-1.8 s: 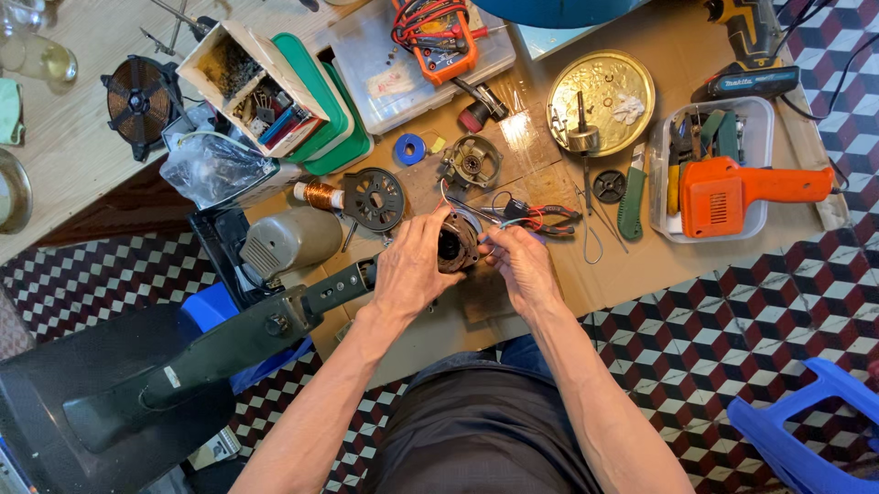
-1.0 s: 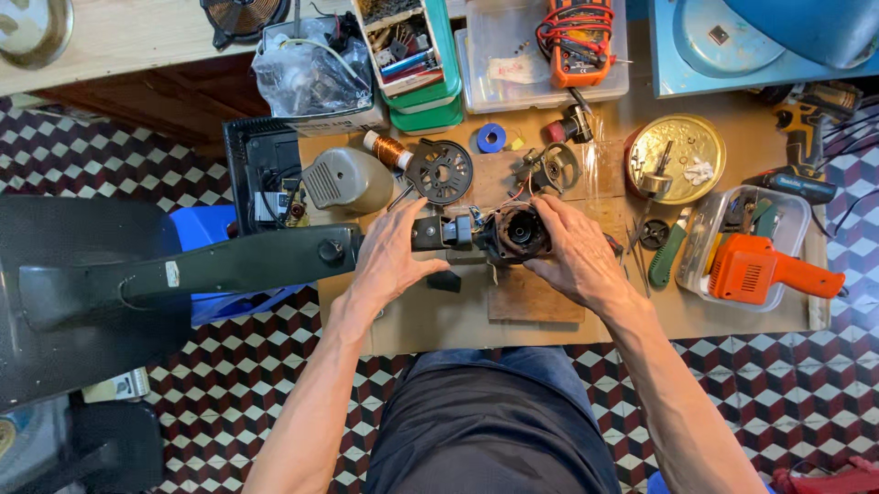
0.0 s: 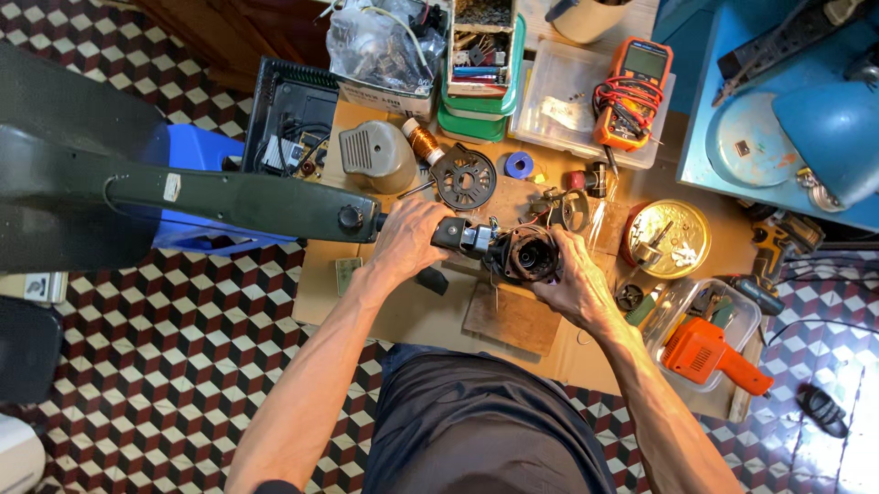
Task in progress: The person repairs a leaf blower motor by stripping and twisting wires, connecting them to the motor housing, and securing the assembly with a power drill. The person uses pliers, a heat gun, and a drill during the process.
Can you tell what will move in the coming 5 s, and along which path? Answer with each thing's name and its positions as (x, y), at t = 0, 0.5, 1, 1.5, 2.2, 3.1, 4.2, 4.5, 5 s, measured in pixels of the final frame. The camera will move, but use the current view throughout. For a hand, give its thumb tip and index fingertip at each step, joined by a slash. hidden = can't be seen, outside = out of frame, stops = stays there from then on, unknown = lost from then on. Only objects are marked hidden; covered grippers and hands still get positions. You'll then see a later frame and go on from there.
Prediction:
rusty round motor stator housing: (532, 255) (534, 256) (534, 256) (539, 258) (540, 259) (551, 254) (532, 261) stops
left hand: (448, 256)/(450, 217) (448, 255)/(450, 215) (448, 254)/(451, 217) (507, 284)/(509, 206) (539, 285)/(556, 231) (532, 283)/(552, 201) (514, 218)/(493, 225) (498, 218)/(477, 232) (508, 205)/(493, 228)
right hand: (537, 286)/(556, 227) (534, 287)/(554, 228) (536, 287)/(558, 228) (543, 292)/(576, 226) (574, 280)/(563, 272) (579, 281)/(572, 270) (571, 297)/(567, 289) (573, 291)/(568, 282) (583, 277)/(586, 267)

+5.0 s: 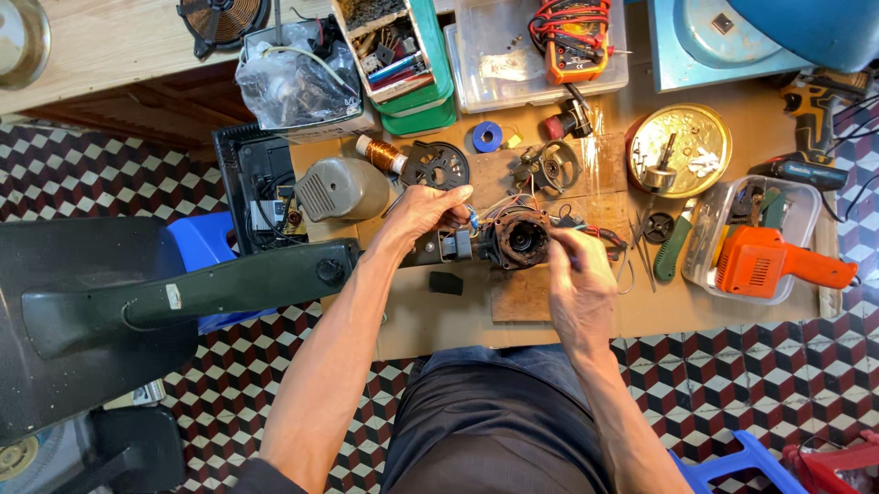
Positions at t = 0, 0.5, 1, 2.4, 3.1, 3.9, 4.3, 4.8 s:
left hand: (466, 189)/(463, 216) (456, 194)/(462, 206) (466, 207)/(471, 212) (475, 213)/(475, 214) (471, 211)/(460, 210) stops
right hand: (554, 247)/(556, 234) (486, 220)/(489, 215) (483, 215)/(487, 212) (575, 230)/(556, 230) (576, 243)/(572, 240) (582, 245)/(573, 242) stops

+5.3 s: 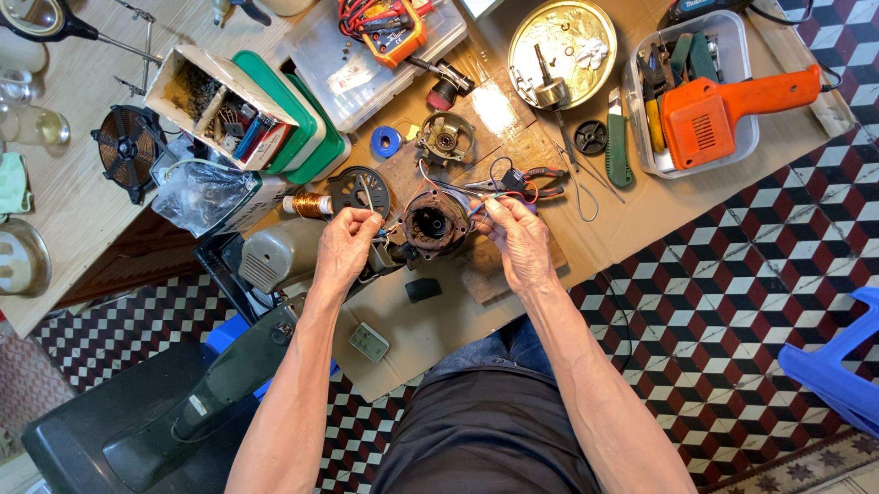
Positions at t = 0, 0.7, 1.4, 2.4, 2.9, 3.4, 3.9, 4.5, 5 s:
orange and white wire bunch with blue connectors: (383, 232) (390, 233) (413, 229) (396, 225) (392, 228) (385, 228) (380, 233) (379, 235) (389, 235)
red, white and blue motor wire bunch: (479, 200) (489, 200) (452, 194) (449, 182) (429, 179) (454, 180) (452, 186) (456, 189) (449, 186)
left hand: (377, 219)/(374, 218) (382, 223)/(387, 211) (429, 195)/(428, 197) (398, 190)/(411, 194) (397, 191)/(412, 191) (381, 190)/(400, 190) (375, 193)/(392, 198) (378, 197)/(395, 200) (379, 175)/(405, 199)
right hand: (494, 202)/(485, 204) (507, 212)/(498, 212) (429, 170)/(428, 174) (455, 134)/(465, 128) (410, 162)/(414, 172) (443, 162)/(449, 170) (445, 166)/(448, 179) (450, 164)/(449, 176) (443, 163)/(441, 174)

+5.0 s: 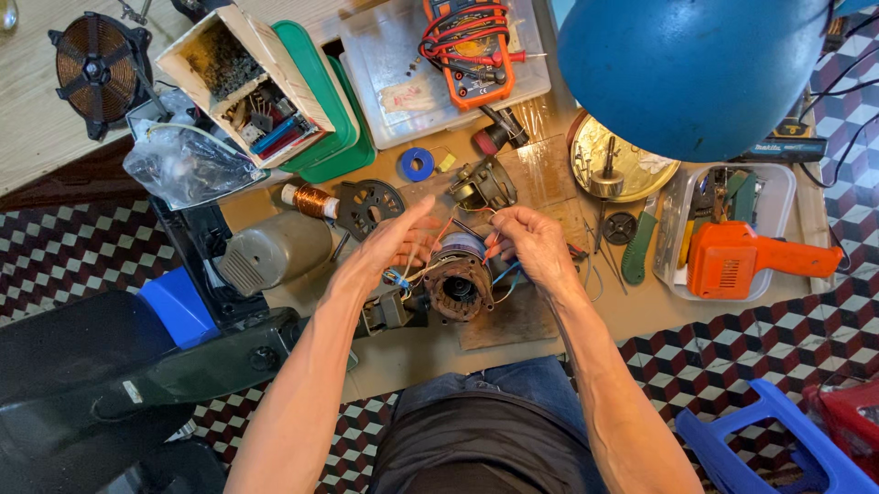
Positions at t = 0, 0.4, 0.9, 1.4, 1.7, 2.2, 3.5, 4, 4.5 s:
orange and white wire bunch with blue connectors: (405, 272) (405, 272) (405, 272) (405, 272) (405, 272) (405, 272) (427, 266) stops
red, white and blue motor wire bunch: (493, 239) (492, 230) (495, 230) (501, 234) (498, 255) (492, 260) (484, 234) (505, 231) (506, 230)
left hand: (423, 206)/(435, 228) (461, 193)/(462, 197) (471, 189)/(461, 202) (462, 192)/(452, 208) (454, 193)/(449, 197) (449, 199)/(449, 200) (446, 226)/(456, 230) (439, 225)/(443, 222) (437, 221)/(440, 224)
right hand: (499, 218)/(490, 224) (494, 216)/(487, 219) (497, 215)/(490, 220) (509, 221)/(501, 223) (511, 250)/(509, 237) (517, 263)/(508, 244) (489, 235)/(487, 232) (508, 228)/(504, 224) (510, 225)/(507, 225)

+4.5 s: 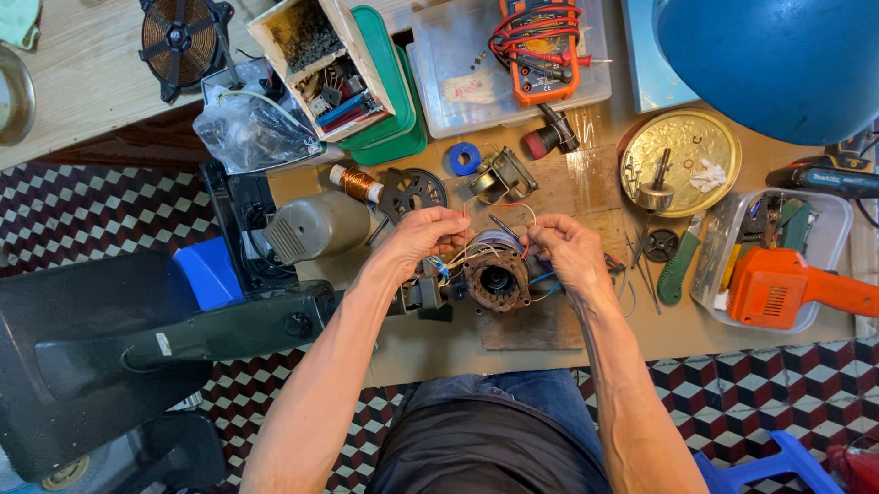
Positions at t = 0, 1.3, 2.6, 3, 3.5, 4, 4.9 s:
red, white and blue motor wire bunch: (529, 235) (522, 232) (504, 218) stops
left hand: (463, 220)/(465, 224) (485, 220)/(486, 212) (493, 213)/(491, 208) (492, 213)/(490, 206) (492, 213)/(490, 205) (494, 218)/(496, 207) (498, 211)/(491, 206)
right hand: (533, 229)/(530, 229) (523, 229)/(519, 230) (501, 212)/(507, 210) (512, 212)/(514, 210) (514, 214)/(516, 215) (520, 209)/(518, 213) (512, 216)/(515, 214)

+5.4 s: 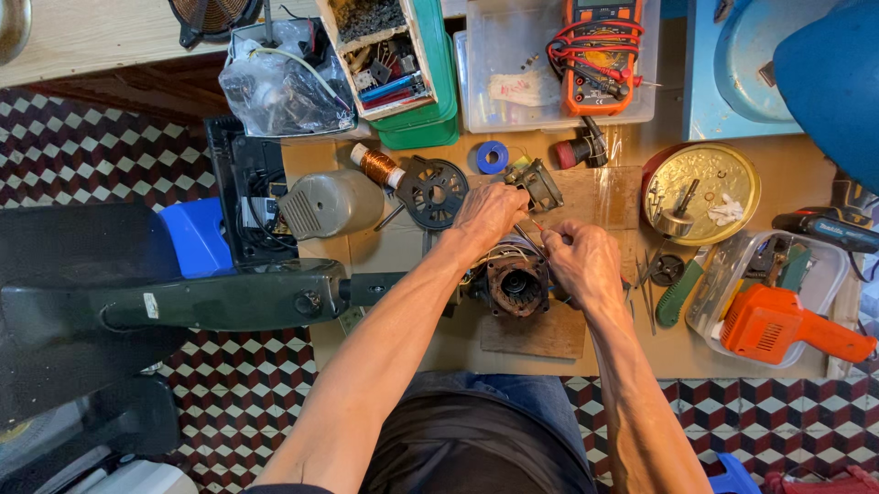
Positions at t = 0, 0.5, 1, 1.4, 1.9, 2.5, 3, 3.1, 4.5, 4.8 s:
red, white and blue motor wire bunch: (543, 233) (550, 235) (544, 228) (533, 224) (535, 222) (532, 221) stops
left hand: (521, 219)/(515, 211) (517, 214)/(514, 209) (521, 215)/(522, 210) (519, 217)/(516, 210) (524, 215)/(526, 207) (523, 213)/(519, 206) (525, 202)/(524, 201) stops
right hand: (546, 232)/(549, 234) (559, 236)/(557, 252) (549, 229)/(547, 224) (537, 220)/(536, 223) stops

